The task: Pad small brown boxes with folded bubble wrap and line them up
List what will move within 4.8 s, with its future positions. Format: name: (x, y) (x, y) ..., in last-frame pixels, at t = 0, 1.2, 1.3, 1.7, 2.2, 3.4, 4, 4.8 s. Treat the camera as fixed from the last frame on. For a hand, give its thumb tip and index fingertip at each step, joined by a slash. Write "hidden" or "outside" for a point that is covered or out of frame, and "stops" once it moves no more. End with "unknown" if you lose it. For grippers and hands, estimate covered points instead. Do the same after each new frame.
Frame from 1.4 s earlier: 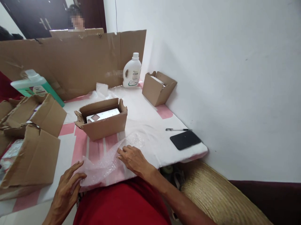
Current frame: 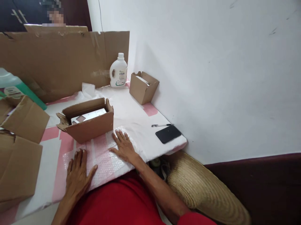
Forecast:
long bubble wrap sheet: (100, 160) (101, 170) (98, 168) (97, 160) (96, 160) (94, 160) (95, 159) (114, 149)
left hand: (93, 166)/(84, 151) (62, 198)/(72, 183) (64, 190)/(70, 180) (68, 177)/(67, 177) (66, 177)/(60, 172) (66, 181)/(54, 176) (73, 176)/(67, 177) (114, 165)/(117, 156)
right hand: (108, 150)/(112, 134) (135, 163)/(129, 159) (133, 157)/(130, 155) (126, 142)/(130, 147) (128, 138)/(130, 135) (116, 161)/(121, 143) (89, 186)/(92, 169) (122, 149)/(125, 157)

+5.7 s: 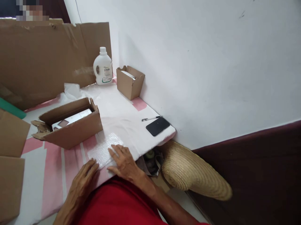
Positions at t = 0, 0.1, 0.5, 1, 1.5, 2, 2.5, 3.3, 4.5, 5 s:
brown box with white carton inside: (70, 124) (70, 124) (70, 124) (70, 124) (70, 124) (70, 124) (70, 124) (70, 124) (118, 103) (146, 91)
long bubble wrap sheet: (104, 150) (106, 150) (109, 153) (115, 147) (114, 147) (65, 99) (65, 119) (70, 119) (119, 96) (147, 81)
left hand: (95, 173)/(98, 165) (94, 175)/(99, 168) (100, 177)/(102, 168) (116, 162)/(119, 149) (109, 157)/(116, 150) (70, 143)/(59, 129) (63, 134)/(65, 126) (18, 142)/(23, 134) (111, 112)/(104, 105) (137, 93)/(135, 90)
right hand: (107, 168)/(109, 149) (103, 172)/(103, 158) (115, 159)/(117, 164) (119, 153)/(121, 140) (119, 156)/(114, 151) (79, 108)/(77, 105) (68, 116)/(71, 115) (104, 102)/(100, 103) (133, 116)/(139, 108) (155, 104)/(164, 98)

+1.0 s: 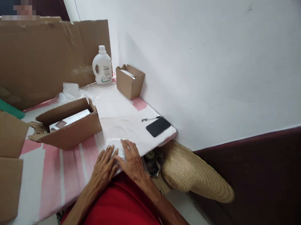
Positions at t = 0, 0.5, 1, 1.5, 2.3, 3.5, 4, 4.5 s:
brown box with white carton inside: (68, 124) (68, 124) (68, 124) (68, 124) (68, 124) (117, 103) (146, 90) (147, 92)
long bubble wrap sheet: (114, 149) (113, 148) (61, 101) (62, 120) (68, 121) (118, 97) (147, 81) (148, 86)
left hand: (115, 163)/(118, 151) (108, 158)/(115, 152) (67, 145)/(56, 131) (60, 136)/(62, 128) (14, 144)/(20, 135) (110, 112)/(103, 105) (137, 93)/(135, 90) (137, 96)/(130, 92)
right hand: (118, 155)/(120, 142) (118, 158)/(114, 153) (75, 109)/(74, 107) (66, 117)/(69, 116) (102, 103)/(98, 104) (132, 117)/(139, 108) (155, 105)/(165, 99) (149, 107)/(155, 103)

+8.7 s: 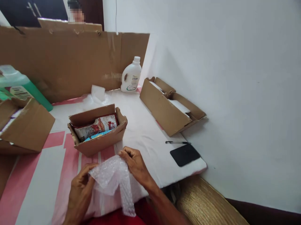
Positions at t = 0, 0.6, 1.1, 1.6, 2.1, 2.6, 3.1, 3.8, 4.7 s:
bubble wrap sheet: (113, 180) (106, 183) (104, 187) (105, 181) (107, 184) (108, 188) (106, 190) (107, 190) (103, 176)
left hand: (100, 171)/(99, 166) (86, 177)/(87, 176) unknown
right hand: (119, 150)/(126, 161) (125, 156)/(128, 159) (98, 177)/(99, 161) (94, 182)/(101, 157) (113, 177)/(116, 155) (125, 181)/(126, 161) (139, 183)/(132, 164) (137, 197)/(130, 185) (129, 171)/(127, 173)

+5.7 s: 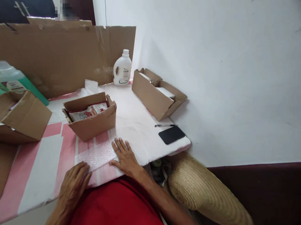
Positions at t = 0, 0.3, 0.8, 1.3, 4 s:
bubble wrap sheet: (98, 156) (99, 158) (116, 152) (115, 155) (91, 118)
left hand: (88, 175)/(89, 167) (88, 174)/(92, 170) (112, 170)/(118, 161) (115, 170)/(121, 158) unknown
right hand: (109, 162)/(112, 143) (100, 172)/(102, 157) (121, 156)/(125, 164) (112, 167)/(114, 149) (89, 111)/(90, 114)

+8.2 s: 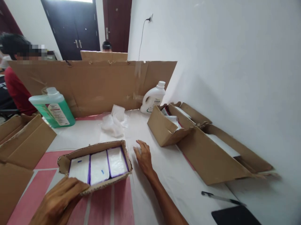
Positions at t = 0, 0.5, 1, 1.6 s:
brown box with purple-edged tissue packs: (96, 167) (105, 169) (115, 170) (112, 197)
crumpled bubble wrap sheet: (112, 126) (114, 124) (136, 127) (195, 144)
right hand: (135, 147)/(135, 141) (120, 122)/(121, 126) (144, 116)/(145, 129) (247, 129)/(214, 145)

